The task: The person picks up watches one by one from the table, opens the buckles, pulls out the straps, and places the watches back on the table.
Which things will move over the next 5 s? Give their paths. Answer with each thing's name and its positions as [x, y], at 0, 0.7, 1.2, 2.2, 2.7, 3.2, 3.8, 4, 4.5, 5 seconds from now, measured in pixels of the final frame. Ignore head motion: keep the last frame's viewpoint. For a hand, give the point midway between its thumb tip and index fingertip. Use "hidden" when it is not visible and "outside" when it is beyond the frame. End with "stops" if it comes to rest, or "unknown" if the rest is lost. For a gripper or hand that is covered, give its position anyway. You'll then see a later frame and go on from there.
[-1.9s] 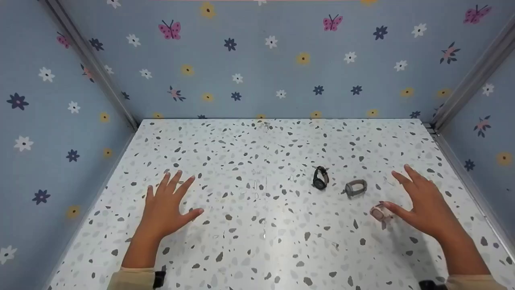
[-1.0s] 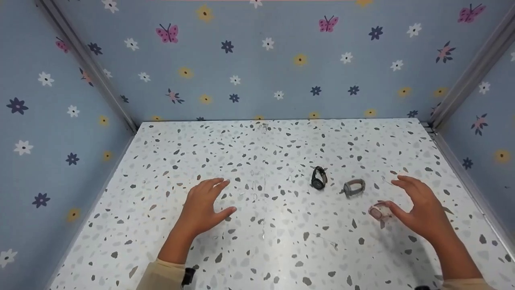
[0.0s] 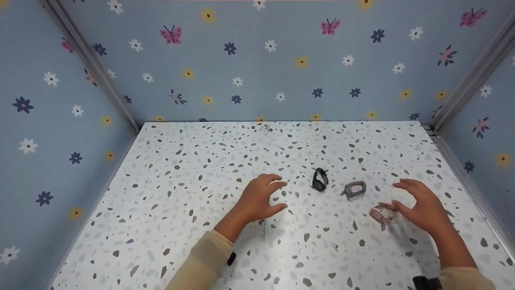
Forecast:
pink wristwatch: [381, 214] [381, 214] [381, 214] [371, 211] [354, 201] [337, 196] [329, 196] [328, 194] [321, 183] [318, 187]
left hand: [281, 191] [312, 195] [327, 200] [327, 197] [322, 193] [319, 192] [317, 196] [315, 194] [307, 184] [304, 187]
right hand: [386, 191] [383, 197] [379, 200] [369, 195] [350, 188] [339, 184] [331, 185] [332, 183] [327, 174] [320, 179]

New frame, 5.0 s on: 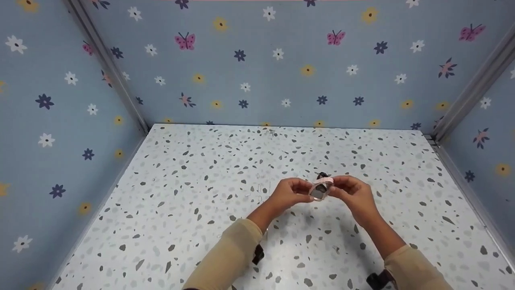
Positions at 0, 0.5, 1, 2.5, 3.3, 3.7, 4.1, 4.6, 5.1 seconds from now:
pink wristwatch: [321, 188] [320, 194] [319, 199] [315, 201] stops
right hand: [323, 181] [321, 185] [321, 190] [316, 191] [313, 187] [314, 186] stops

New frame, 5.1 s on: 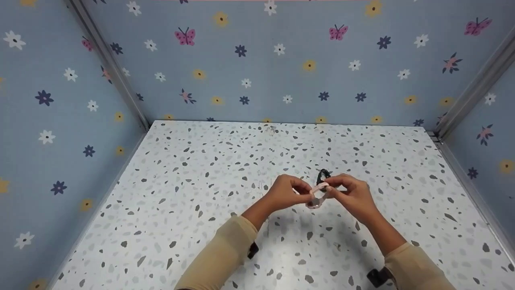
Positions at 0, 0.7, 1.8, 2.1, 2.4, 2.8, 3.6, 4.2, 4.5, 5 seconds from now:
right hand: [319, 182] [320, 183] [315, 188] [315, 188] [317, 188] [315, 191] [317, 194] stops

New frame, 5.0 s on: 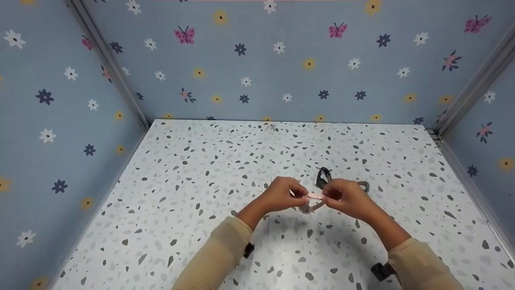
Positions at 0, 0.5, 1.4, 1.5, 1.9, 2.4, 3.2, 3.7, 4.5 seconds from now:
right hand: [318, 195] [320, 194] [316, 190] [316, 190] [318, 188] [315, 190] [318, 187] [318, 185] [322, 184]

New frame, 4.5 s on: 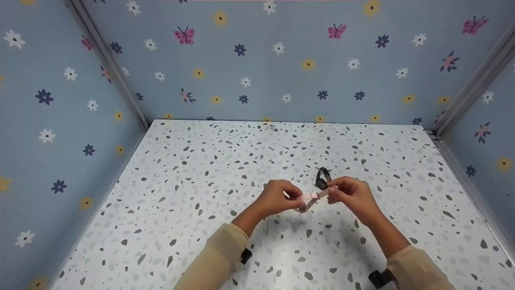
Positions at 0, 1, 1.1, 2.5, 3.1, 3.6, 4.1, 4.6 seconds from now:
left hand: [297, 197] [299, 197] [299, 197] [301, 192] [309, 192] [309, 192] [305, 193] [303, 193]

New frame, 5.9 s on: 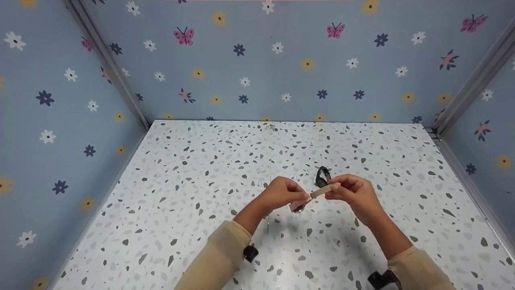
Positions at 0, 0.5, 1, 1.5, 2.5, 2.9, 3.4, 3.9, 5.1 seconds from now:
left hand: [303, 194] [303, 195] [305, 195] [305, 193] [300, 193] [298, 193] [296, 191] [294, 190] [272, 167]
right hand: [324, 181] [322, 182] [309, 198] [306, 200] [316, 196] [316, 198] [321, 198] [321, 196] [325, 181]

